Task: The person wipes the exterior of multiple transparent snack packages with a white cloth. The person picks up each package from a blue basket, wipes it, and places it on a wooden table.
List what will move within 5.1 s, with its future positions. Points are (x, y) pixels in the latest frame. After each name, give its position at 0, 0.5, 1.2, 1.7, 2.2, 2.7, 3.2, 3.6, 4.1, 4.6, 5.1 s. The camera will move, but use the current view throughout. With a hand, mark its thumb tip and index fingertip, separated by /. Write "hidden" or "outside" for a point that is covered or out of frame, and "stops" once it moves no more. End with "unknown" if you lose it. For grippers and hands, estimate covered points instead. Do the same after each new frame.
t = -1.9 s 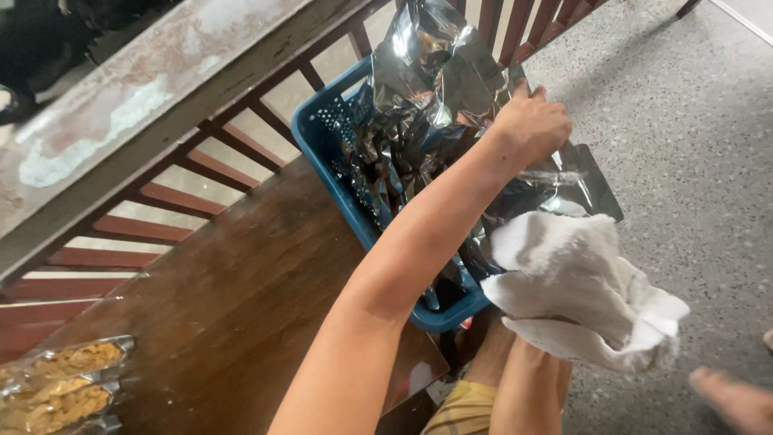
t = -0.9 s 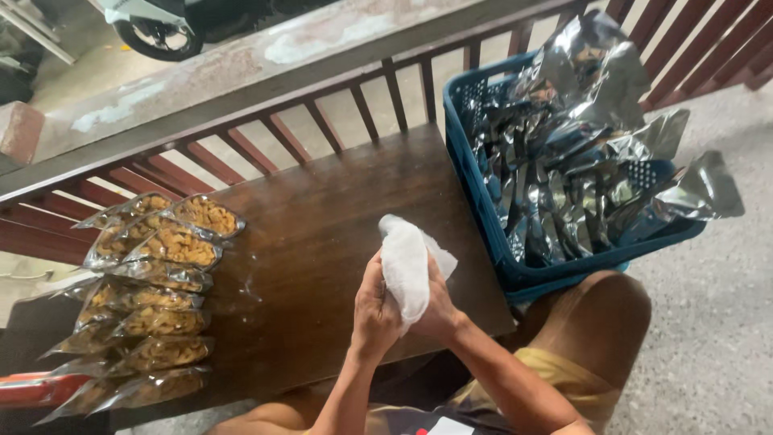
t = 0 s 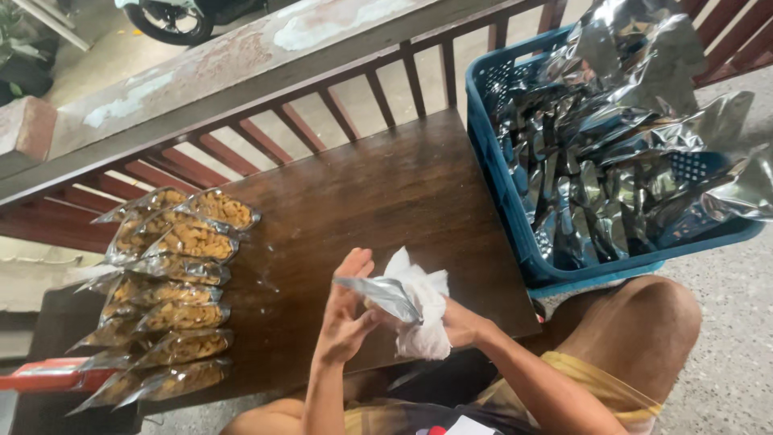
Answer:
white cloth: (423, 308) (413, 287) (433, 287) (425, 293) (429, 297) (421, 290) (409, 296) (437, 275) (582, 234) (733, 290) (564, 222)
clear and silver snack pouch: (384, 297) (381, 303) (389, 294) (383, 289) (367, 302) (356, 310) (356, 301) (209, 256) (219, 233) stops
clear and silver snack pouch: (719, 199) (719, 199) (719, 199) (719, 199) (719, 199) (719, 199) (719, 199) (719, 199) (719, 199) (717, 192) (507, 207)
left hand: (374, 317)/(362, 267) (393, 306)/(383, 286) (391, 283)/(368, 263) (376, 274)/(380, 281) (408, 289)/(402, 285) (401, 283)/(396, 279) (379, 313)/(344, 289) (231, 250)/(203, 254) (446, 194)/(458, 205) (727, 181)/outside (508, 230)/(495, 232)
right hand: (409, 340)/(394, 303) (411, 299)/(402, 278) (422, 290)/(419, 288) (412, 305)/(405, 290) (417, 298)/(418, 293) (417, 288)/(417, 281) (408, 311)/(401, 294) (457, 257)/(440, 250) (633, 207)/(576, 217) (701, 254)/(690, 260) (513, 240)/(532, 215)

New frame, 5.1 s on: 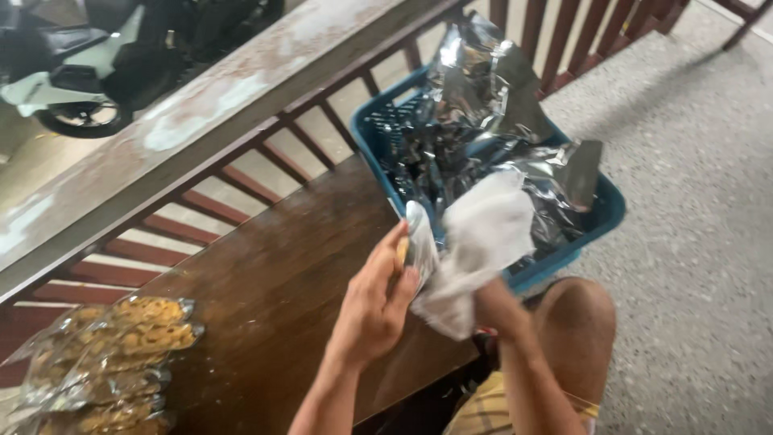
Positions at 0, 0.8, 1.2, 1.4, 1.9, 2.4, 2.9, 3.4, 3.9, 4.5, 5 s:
white cloth: (481, 242) (366, 319) (366, 311) (371, 326) (356, 327) (377, 312) (376, 317) (376, 334) (376, 328) stops
clear and silver snack pouch: (417, 244) (314, 328) (317, 332) (310, 330) (323, 339) (340, 334) (332, 321) (328, 330) (312, 357) (314, 374) (310, 376)
left hand: (416, 270)/(407, 273) (320, 343)/(324, 329) (313, 353)/(314, 333) (309, 354)/(295, 307) (351, 346)/(334, 320) (362, 338)/(345, 317) (343, 311)/(341, 314) (340, 319)/(343, 320) (354, 326)/(348, 319) (351, 331)/(349, 322) (353, 335)/(351, 326)
right hand: (437, 270)/(453, 240) (339, 333)/(340, 305) (353, 341)/(349, 295) (366, 354)/(354, 327) (365, 331)/(356, 314) (373, 322)/(366, 312) (383, 324)/(369, 314) (374, 344)/(366, 331) (368, 321)/(368, 312) (370, 324)/(370, 301) (368, 328)/(361, 310)

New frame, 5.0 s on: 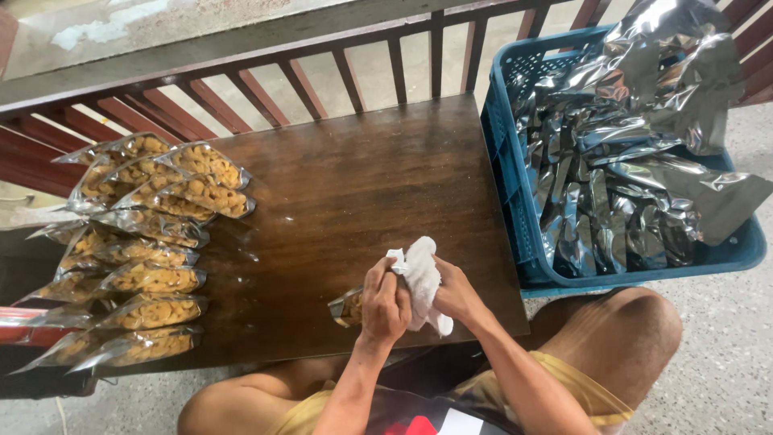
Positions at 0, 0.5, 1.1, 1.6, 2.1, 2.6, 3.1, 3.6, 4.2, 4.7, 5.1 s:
white cloth: (422, 282) (433, 279) (470, 247) (546, 234) (768, 270) outside (467, 220) (448, 244) (436, 274) (438, 263) (422, 275)
clear and silver snack pouch: (351, 306) (384, 290) (195, 227) (207, 217) stops
clear and silver snack pouch: (700, 191) (700, 191) (700, 191) (700, 191) (693, 193) (666, 162) (443, 212) (404, 253) (394, 251) (370, 268) (382, 282)
left hand: (399, 281)/(398, 272) (384, 307)/(359, 282) (226, 230)/(196, 230) (477, 223)/(490, 241) (699, 209)/(749, 192) (649, 194)/(648, 192) (441, 254)/(438, 270) (400, 274)/(403, 280) (373, 277)/(371, 249) (381, 274)/(360, 256) (393, 291)/(382, 264)
right hand: (415, 279)/(410, 260) (428, 281)/(425, 271) (470, 237)/(469, 220) (544, 212)/(550, 192) (765, 261)/outside (772, 248)/outside (432, 260)/(446, 228) (404, 269)/(412, 236) (419, 294)/(426, 244) (417, 266)/(420, 244) (410, 275)/(407, 257)

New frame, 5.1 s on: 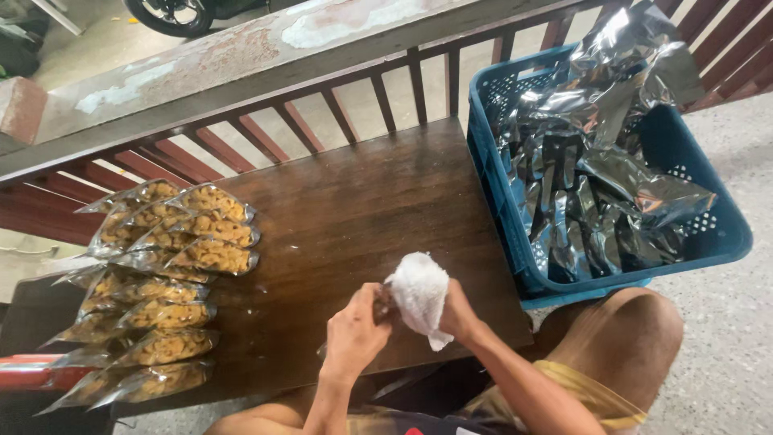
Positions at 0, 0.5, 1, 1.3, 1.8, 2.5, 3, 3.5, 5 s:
white cloth: (420, 295) (431, 287) (419, 293) (423, 296) (427, 293) (423, 295) (560, 245) (761, 272) (445, 259)
clear and silver snack pouch: (382, 304) (383, 279) (372, 282) (359, 297) (354, 311) (274, 294) (221, 278) stops
clear and silver snack pouch: (646, 187) (646, 187) (646, 187) (646, 187) (646, 187) (646, 187) (646, 187) (653, 190) (408, 255)
left hand: (393, 312)/(380, 286) (381, 273)/(367, 271) (376, 277)/(379, 281) (398, 285)/(393, 280) (403, 288)/(398, 287) (304, 297)/(288, 295) (284, 269)/(289, 278) (654, 181)/(650, 174) (403, 283)/(408, 291)
right hand: (409, 296)/(405, 278) (427, 286)/(422, 280) (411, 304)/(405, 293) (414, 296)/(413, 291) (413, 293)/(413, 282) (428, 284)/(422, 274) (551, 227)/(542, 214) (739, 253)/(752, 242) (402, 274)/(411, 248)

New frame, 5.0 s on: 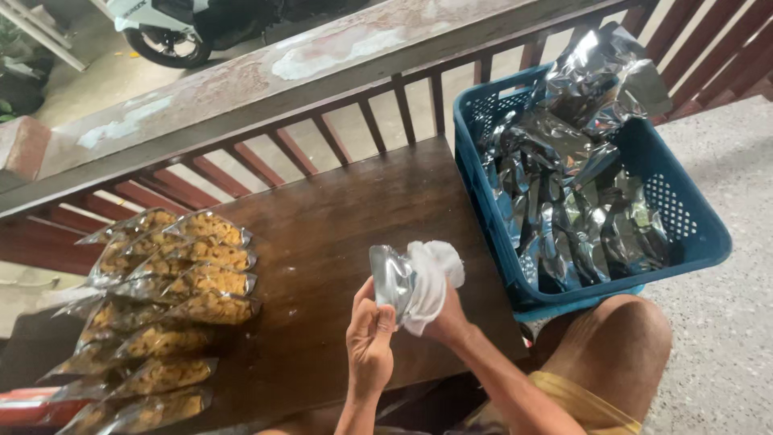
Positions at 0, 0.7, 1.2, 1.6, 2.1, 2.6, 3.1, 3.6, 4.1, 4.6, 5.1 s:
white cloth: (432, 282) (416, 325) (397, 310) (414, 307) (414, 309) (415, 316) (401, 324) (327, 334) (413, 278) (531, 228) (758, 209)
clear and silver snack pouch: (393, 280) (372, 306) (374, 323) (369, 308) (368, 301) (346, 337) (320, 348) (283, 347) (197, 345) (209, 335) (209, 335)
left hand: (390, 307)/(396, 315) (379, 325)/(364, 271) (384, 327)/(374, 296) (378, 306)/(361, 284) (363, 294)/(368, 296) (390, 302)/(386, 300) (378, 326)/(363, 313) (316, 347)/(275, 339) (215, 365)/(202, 379) (536, 222)/(539, 241) (584, 181)/(581, 176)
right hand: (391, 298)/(399, 271) (407, 348)/(394, 302) (402, 316)/(394, 297) (414, 311)/(407, 302) (410, 322)/(404, 306) (411, 315)/(412, 309) (406, 319)/(401, 314) (336, 343)/(321, 336) (417, 266)/(403, 254) (556, 218)/(537, 205) (769, 201)/(754, 164)

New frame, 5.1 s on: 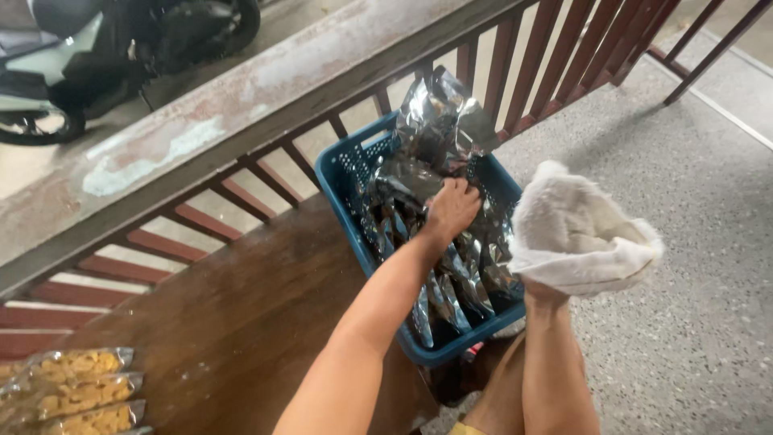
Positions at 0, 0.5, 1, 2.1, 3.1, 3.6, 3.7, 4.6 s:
white cloth: (580, 236) (429, 275) (298, 382) (327, 394) (344, 420) (339, 384) (328, 399) (337, 390)
clear and silver snack pouch: (423, 187) (371, 242) (271, 373) (282, 410) (269, 426) (295, 416) (298, 422) (292, 394)
left hand: (469, 206)/(466, 201) (363, 251)/(353, 241) (297, 400)/(298, 402) (283, 428)/outside (292, 417)/(272, 396) (317, 419)/(297, 403) (322, 418)/(301, 397) (282, 388)/(293, 388)
right hand: (585, 228)/(567, 195) (393, 294)/(393, 247) (300, 428)/(288, 389) (313, 396)/(307, 368) (335, 420)/(322, 398) (330, 401)/(315, 390) (333, 405)/(314, 389) (333, 408)/(321, 372)

